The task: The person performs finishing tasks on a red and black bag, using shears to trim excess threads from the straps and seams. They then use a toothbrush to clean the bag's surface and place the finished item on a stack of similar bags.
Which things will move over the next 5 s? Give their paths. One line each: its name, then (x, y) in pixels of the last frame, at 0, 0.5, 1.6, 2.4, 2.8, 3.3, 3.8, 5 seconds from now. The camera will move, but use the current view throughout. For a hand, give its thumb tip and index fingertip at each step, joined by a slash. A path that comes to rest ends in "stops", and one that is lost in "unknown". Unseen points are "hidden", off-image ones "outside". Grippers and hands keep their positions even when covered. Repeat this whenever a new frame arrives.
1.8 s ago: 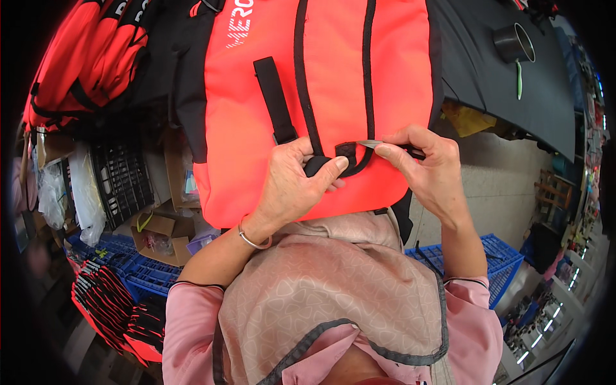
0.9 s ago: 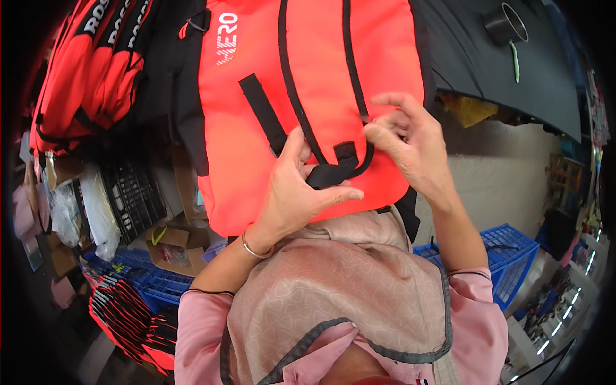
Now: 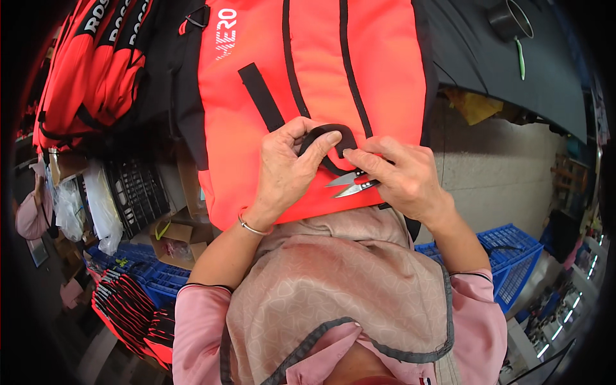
red and black HERO backpack: (306, 85) (306, 84) (305, 83) (305, 79) (303, 81) (305, 88) (302, 72) (307, 77)
thread snips with black handles: (362, 180) (356, 166) (352, 179) (353, 130) (374, 157) (430, 128) (434, 117) (426, 162)
left hand: (335, 134)/(331, 137) (340, 135)/(335, 137) (335, 130)/(330, 132) (326, 110)/(323, 115) (326, 112)/(322, 117) (314, 184)/(358, 161) (357, 218)/(376, 181) (353, 112)/(360, 110)
right hand: (364, 166)/(356, 154) (363, 165)/(359, 153) (355, 161)/(348, 152) (351, 132)/(346, 120) (350, 166)/(352, 162) (400, 127)/(405, 116) (415, 125)/(422, 135) (413, 163)/(418, 166)

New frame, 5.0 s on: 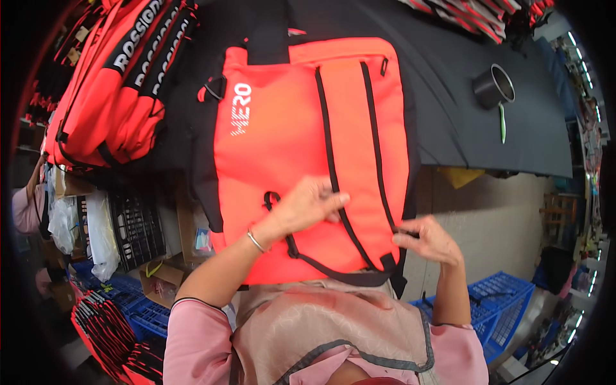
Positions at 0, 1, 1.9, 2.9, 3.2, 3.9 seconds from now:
red and black HERO backpack: (310, 159) (301, 147) (301, 149) (309, 154) stops
thread snips with black handles: (408, 234) (327, 52) (303, 5) (365, 105) (342, 116) (344, 175)
left hand: (347, 194)/(353, 191) (264, 85)/(264, 61) (260, 90)/(258, 79) (305, 147)/(319, 124) (314, 184)/(309, 157) (313, 180)/(308, 163)
right hand: (396, 236)/(401, 237) (318, 50)/(322, 58) (285, 15)/(296, 22) (333, 100)/(335, 98) (315, 128)/(318, 136) (340, 181)/(348, 171)

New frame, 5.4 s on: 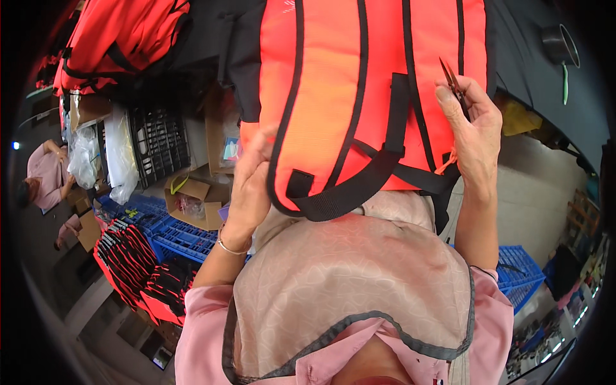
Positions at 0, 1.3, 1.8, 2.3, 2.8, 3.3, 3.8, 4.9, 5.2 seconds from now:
red and black HERO backpack: (364, 67) (355, 62) (351, 61) (346, 63) (346, 62) (346, 60) (347, 59) (353, 59) (353, 59)
thread snips with black handles: (455, 89) (394, 116) (390, 145) (375, 142) (375, 136) (389, 123) (384, 155) (409, 140) (407, 135)
left hand: (278, 146)/(285, 119) (347, 168)/(344, 137) (355, 164)/(356, 133) (360, 159)/(360, 134) (360, 157)/(358, 131) (361, 155)/(362, 129) (364, 151)/(366, 126) (366, 142)/(368, 118) (359, 140)/(362, 117)
right hand: (436, 88)/(437, 83) (371, 117)/(385, 112) (383, 156)/(400, 132) (379, 150)/(394, 133) (386, 136)/(394, 131) (391, 129)/(403, 119) (382, 143)/(376, 130) (393, 132)/(399, 118) (394, 131)/(399, 127)

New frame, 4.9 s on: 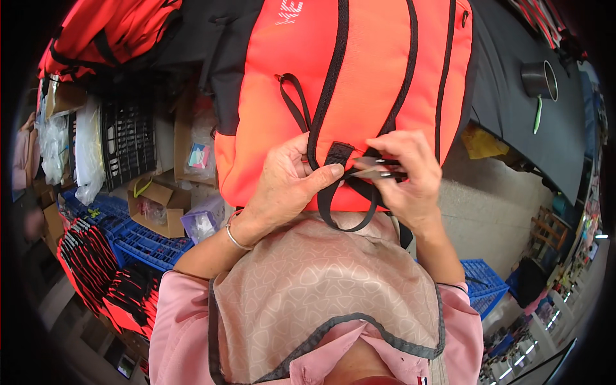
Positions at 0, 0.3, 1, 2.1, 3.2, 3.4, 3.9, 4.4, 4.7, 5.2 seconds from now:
red and black HERO backpack: (339, 85) (339, 85) (342, 85) (353, 67) (360, 65) (362, 69) (352, 81) (331, 91) (326, 87) (336, 87)
thread snips with black handles: (383, 168) (381, 162) (366, 168) (500, 168) (463, 82) (417, 63) (474, 109) (417, 118) (311, 128) (313, 100)
left hand: (342, 168)/(346, 144) (335, 164)/(340, 142) (340, 164)/(343, 139) (318, 169)/(323, 159) (394, 125)/(400, 92) (391, 122)/(403, 95) (383, 151)/(382, 141) (203, 137)/(219, 132) (244, 164)/(255, 135) (272, 156)/(263, 137)
right hand: (369, 159)/(377, 147) (369, 157)/(374, 154) (366, 158)/(366, 152) (483, 155)/(484, 158) (427, 72)/(431, 72) (395, 61)/(390, 72) (465, 99)/(460, 93) (397, 108)/(392, 104) (288, 131)/(293, 136) (297, 108)/(304, 116)

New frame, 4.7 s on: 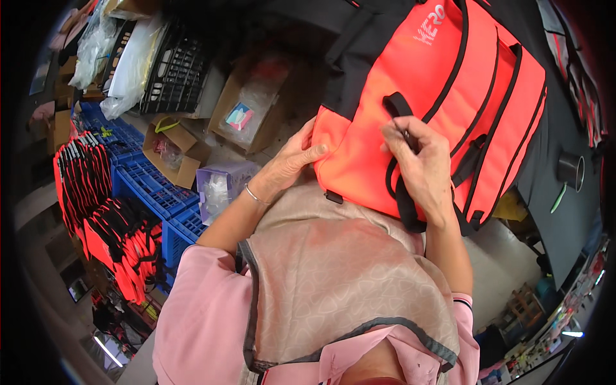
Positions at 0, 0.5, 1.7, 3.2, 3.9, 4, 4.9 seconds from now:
red and black HERO backpack: (433, 111) (433, 112) (423, 97) (414, 94) stops
thread snips with black handles: (407, 138) (410, 114) (374, 55) (343, 87) (352, 76) (346, 84) hidden
left hand: (327, 142)/(333, 119) (349, 145)/(340, 124) (307, 97)/(309, 87) (351, 80)/(344, 108) (350, 79)/(339, 110) (350, 80)/(343, 107) (353, 83)/(332, 109)
right hand: (388, 132)/(386, 137) (393, 114)/(394, 124) (348, 57)/(374, 73) (350, 91)/(352, 81) (351, 86)/(355, 73) (351, 91)/(351, 76) (355, 100)/(353, 79)

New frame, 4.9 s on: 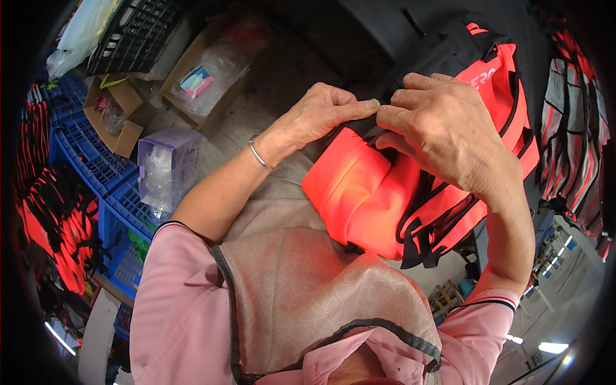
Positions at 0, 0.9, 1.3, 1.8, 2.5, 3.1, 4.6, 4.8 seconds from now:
red and black HERO backpack: (430, 142) (428, 142) (427, 142) (428, 143) (432, 142) (435, 141) (453, 143) (451, 143)
thread snips with black handles: hidden hidden hidden (409, 106) (404, 142) (389, 175) (443, 145) (442, 144)
left hand: (375, 107)/(337, 125) (371, 106)/(341, 125) (372, 105)/(344, 125) (338, 170)/(362, 131) (347, 169)/(340, 156) (347, 164)/(341, 153) (409, 53)/(408, 45) (408, 51)/(409, 59)
right hand: (387, 143)/(397, 121) (383, 129)/(386, 118) (383, 139)/(386, 127) (395, 117)/(405, 98) (377, 125)/(396, 130) (376, 158)/(378, 148) (434, 123)/(417, 130) (433, 122)/(415, 129)

